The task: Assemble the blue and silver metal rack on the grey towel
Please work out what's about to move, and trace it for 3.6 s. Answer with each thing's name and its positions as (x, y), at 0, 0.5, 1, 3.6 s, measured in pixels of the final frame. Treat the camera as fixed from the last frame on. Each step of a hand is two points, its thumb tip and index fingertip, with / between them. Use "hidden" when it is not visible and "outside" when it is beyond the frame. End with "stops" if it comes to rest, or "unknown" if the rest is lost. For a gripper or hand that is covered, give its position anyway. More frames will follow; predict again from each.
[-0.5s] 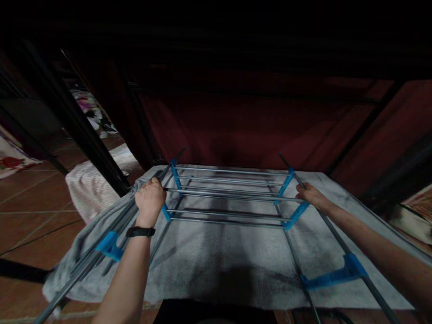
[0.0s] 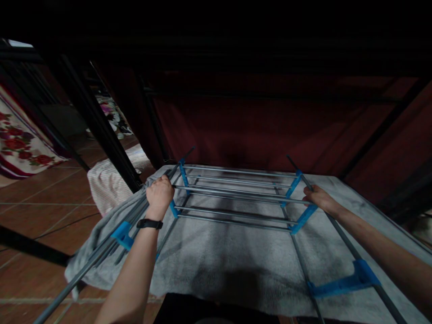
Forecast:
left hand: (166, 184)/(166, 183) (167, 185)/(166, 182) (165, 184)/(165, 182) (187, 158)/(188, 163)
right hand: (303, 191)/(303, 191) (302, 192)/(302, 190) (300, 192)/(302, 190) (209, 171)/(212, 174)

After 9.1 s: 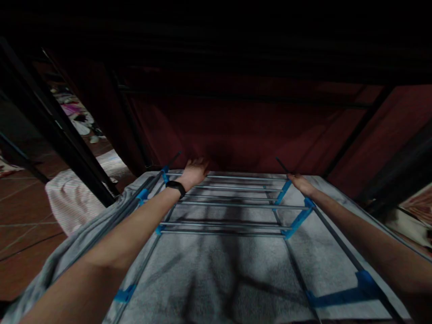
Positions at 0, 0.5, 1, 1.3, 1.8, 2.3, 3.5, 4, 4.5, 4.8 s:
left hand: (208, 171)/(209, 162) (227, 208)/(230, 198) (222, 214)/(226, 203) (211, 213)/(214, 202) (216, 210)/(215, 208) (216, 209)/(215, 208) (211, 210)/(219, 201) (194, 240)/(200, 233) (167, 244)/(168, 238) (184, 234)/(186, 231)
right hand: (286, 173)/(286, 176) (277, 178)/(276, 180) (215, 191)/(217, 195) (220, 208)/(214, 206) (257, 235)/(252, 231) (263, 236)/(259, 231) (251, 265)/(247, 253) stops

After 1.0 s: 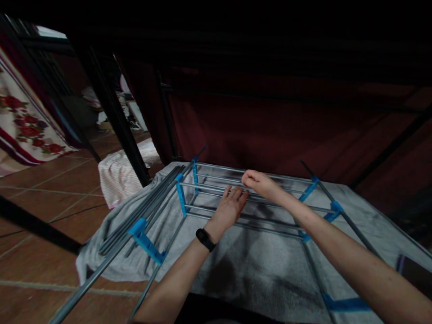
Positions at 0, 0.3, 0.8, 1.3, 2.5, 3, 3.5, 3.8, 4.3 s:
left hand: (245, 203)/(250, 194) (236, 200)/(238, 191) (240, 199)/(239, 198) (240, 198)/(238, 198) (235, 199)/(243, 192) (217, 223)/(222, 218) (192, 223)/(193, 218) (208, 217)/(210, 215) (218, 186)/(222, 185)
right hand: (244, 181)/(245, 185) (247, 196)/(241, 194) (277, 228)/(272, 224) (282, 231)/(277, 226) (266, 256)/(262, 246) stops

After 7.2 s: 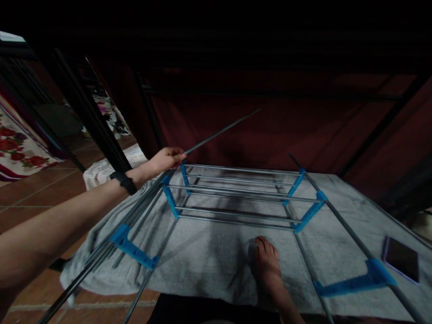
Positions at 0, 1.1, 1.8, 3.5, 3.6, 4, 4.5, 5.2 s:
blue and silver metal rack: (234, 222) (234, 222) (234, 222) (234, 222) (232, 222) (234, 220) (236, 208) (234, 206)
silver metal rod: (199, 145) (233, 231) (225, 238) (228, 231) stops
left hand: (190, 156)/(184, 160) (219, 238)/(219, 237) (215, 244)/(218, 244) (171, 211)/(166, 210) (172, 208)/(168, 206) (176, 202)/(178, 206) (181, 191)/(182, 195) (183, 191)/(183, 195)
right hand: (260, 251)/(255, 241) (269, 254)/(265, 246) (283, 245)/(283, 251) (301, 224)/(308, 222) (300, 222)/(305, 220) (299, 216)/(300, 216) (294, 201)/(295, 202) (291, 199)/(293, 199)

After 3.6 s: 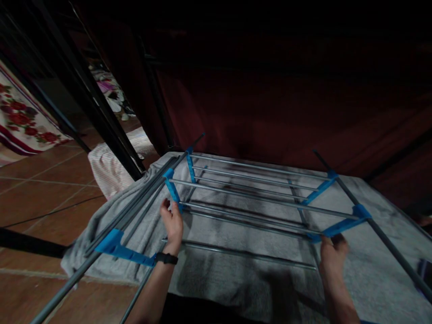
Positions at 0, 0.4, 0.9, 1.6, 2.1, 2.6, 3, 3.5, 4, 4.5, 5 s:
blue and silver metal rack: (240, 221) (241, 220) (245, 207) (243, 204) stops
silver metal rod: (236, 253) (236, 253) (236, 253) (236, 253) (236, 253) (241, 240) (232, 244) (237, 251) (240, 246) (245, 249) (247, 252)
left hand: (175, 203)/(171, 200) (180, 196)/(181, 200) (186, 183)/(187, 188) (188, 184)/(188, 187) (215, 221)/(217, 214) (225, 242)/(236, 239) (229, 246)/(238, 241) (236, 254)/(246, 248) (253, 254)/(261, 251) (261, 255)/(266, 251) (261, 263)/(273, 260)
right hand: (321, 233)/(326, 231) (321, 226)/(320, 225) (314, 207)/(314, 208) (311, 204)/(312, 204) (289, 244)/(286, 235) (276, 256)/(271, 248) (275, 257)/(271, 248) (281, 263)/(279, 254) (283, 259)/(279, 252) (289, 265)/(283, 251) (328, 294)/(326, 282)

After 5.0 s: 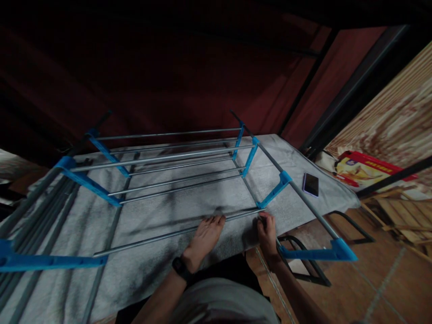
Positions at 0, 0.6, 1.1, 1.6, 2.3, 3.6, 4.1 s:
silver metal rod: (189, 229) (184, 243) (187, 240) (188, 238) (186, 236) (192, 238) (194, 237)
left hand: (214, 230)/(224, 221) (205, 236)/(215, 225) (211, 233)/(219, 225) (210, 232)/(219, 224) (210, 230)/(219, 222) (213, 238)/(214, 224) (165, 254)/(169, 237)
right hand: (261, 222)/(259, 215) (261, 217)/(264, 205) stops

